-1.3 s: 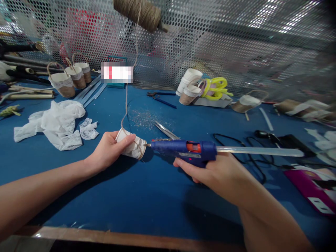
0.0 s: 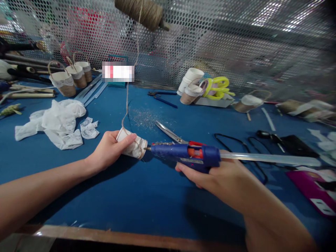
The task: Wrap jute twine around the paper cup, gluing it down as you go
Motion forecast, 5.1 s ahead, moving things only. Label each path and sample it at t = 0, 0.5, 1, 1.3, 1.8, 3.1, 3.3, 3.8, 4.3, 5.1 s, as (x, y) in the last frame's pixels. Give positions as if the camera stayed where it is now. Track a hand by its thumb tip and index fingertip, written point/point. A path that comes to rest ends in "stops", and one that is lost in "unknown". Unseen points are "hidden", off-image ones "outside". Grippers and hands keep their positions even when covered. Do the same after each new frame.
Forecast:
white printed paper cup: (132, 145) (132, 145) (132, 145) (132, 145) (133, 145) (133, 145) (133, 145) (132, 145) (133, 143) (138, 155)
blue hot glue gun: (190, 155) (188, 148) (189, 150) (189, 154) hidden (188, 157) (189, 149) (189, 137) (194, 120) hidden
jute twine strand: (128, 101) (128, 101) (128, 101) (128, 100) (128, 100) (128, 99) (128, 99) (128, 98) (122, 91) (145, 97)
left hand: (137, 135)/(135, 144) (137, 136)/(135, 143) (137, 136)/(135, 143) (137, 135)/(136, 144) (137, 135)/(136, 143) (137, 135)/(136, 143) (138, 135)/(136, 143) (137, 135)/(136, 145) (136, 134)/(135, 144) (146, 145)/(144, 154)
right hand: (193, 166)/(175, 169) (176, 156)/(179, 164) (183, 159)/(176, 165) (197, 163)/(179, 167) unknown

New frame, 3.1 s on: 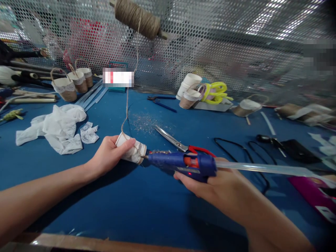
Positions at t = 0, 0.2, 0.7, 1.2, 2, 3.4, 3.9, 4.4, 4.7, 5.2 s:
white printed paper cup: (132, 150) (132, 150) (132, 150) (132, 149) (137, 161) (140, 165) (138, 163) (136, 160) (136, 160) (129, 148)
blue hot glue gun: (186, 164) (187, 156) (186, 143) (192, 125) hidden (192, 129) stops
jute twine strand: (128, 105) (128, 105) (127, 104) (122, 98) (143, 104) (149, 107) (146, 105) (143, 105) (141, 104) (132, 104)
left hand: (136, 140)/(135, 148) (137, 140)/(135, 148) (136, 140)/(135, 150) (135, 140)/(134, 149) (145, 151)/(143, 160) (146, 164)/(147, 163) (143, 163)/(144, 160) (143, 155)/(141, 155) (143, 151)/(141, 154) (135, 138)/(135, 144)
right hand: (191, 171)/(178, 176) (186, 164)/(176, 170) (176, 153)/(185, 160) (191, 124)/(191, 128) (156, 128)/(150, 132) (159, 135)/(161, 143) (153, 141)/(156, 149) (149, 143)/(152, 150) (149, 144)/(151, 150) (145, 157)/(153, 160)

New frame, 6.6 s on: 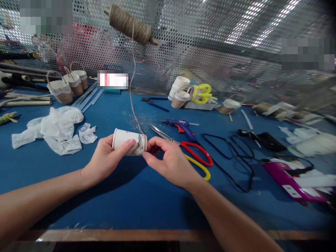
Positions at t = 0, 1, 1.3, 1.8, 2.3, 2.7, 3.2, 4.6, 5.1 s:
white printed paper cup: (130, 143) (134, 148) (137, 156) (136, 158) (132, 150) (131, 147) stops
blue hot glue gun: (182, 126) (182, 126) (182, 126) (182, 126) (181, 125) (185, 118) (188, 141) hidden (182, 152)
jute twine strand: (131, 104) (133, 105) (126, 109) (124, 109) (122, 106) (123, 102) (122, 102) (123, 104) (124, 105)
left hand: (135, 140)/(135, 141) (140, 146)/(142, 146) (143, 153)/(140, 163) (141, 151)/(139, 163) (136, 143)/(138, 150) (134, 140)/(136, 148) (132, 138)/(135, 145) (134, 140)/(136, 148) (134, 142)/(135, 149)
right hand: (145, 153)/(145, 154) (152, 133)/(148, 140) (146, 145)/(131, 141) (149, 143)/(130, 143) (186, 126)/(186, 124) (185, 124)/(188, 120) (174, 151)/(178, 155) unknown

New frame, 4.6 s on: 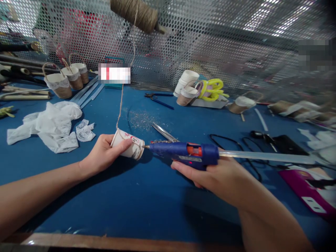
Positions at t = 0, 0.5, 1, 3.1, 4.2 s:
blue hot glue gun: hidden (187, 154) (189, 153) (194, 154) (191, 150)
left hand: (133, 140)/(134, 148) (132, 142)/(134, 150) (132, 145)/(133, 154) (132, 144)/(135, 153) (132, 147)/(133, 155)

